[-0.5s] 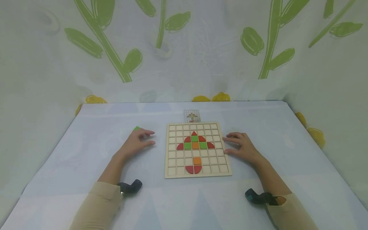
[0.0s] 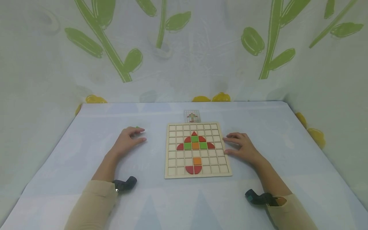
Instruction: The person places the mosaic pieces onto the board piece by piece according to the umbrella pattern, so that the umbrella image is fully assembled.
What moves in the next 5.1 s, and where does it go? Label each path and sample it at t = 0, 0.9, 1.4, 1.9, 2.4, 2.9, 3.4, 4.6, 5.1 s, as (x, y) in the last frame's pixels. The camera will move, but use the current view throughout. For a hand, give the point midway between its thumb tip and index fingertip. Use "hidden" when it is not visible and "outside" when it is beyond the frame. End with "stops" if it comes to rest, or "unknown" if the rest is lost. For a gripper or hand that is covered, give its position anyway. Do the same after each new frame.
green square mosaic tile: (137, 128) (137, 129) (140, 129) (141, 130) (148, 132) (155, 132) (162, 134) (181, 140) (191, 146)
left hand: (143, 135) (136, 129) (137, 129) (140, 129) (147, 132) (154, 133) (161, 134) (182, 141) (191, 147)

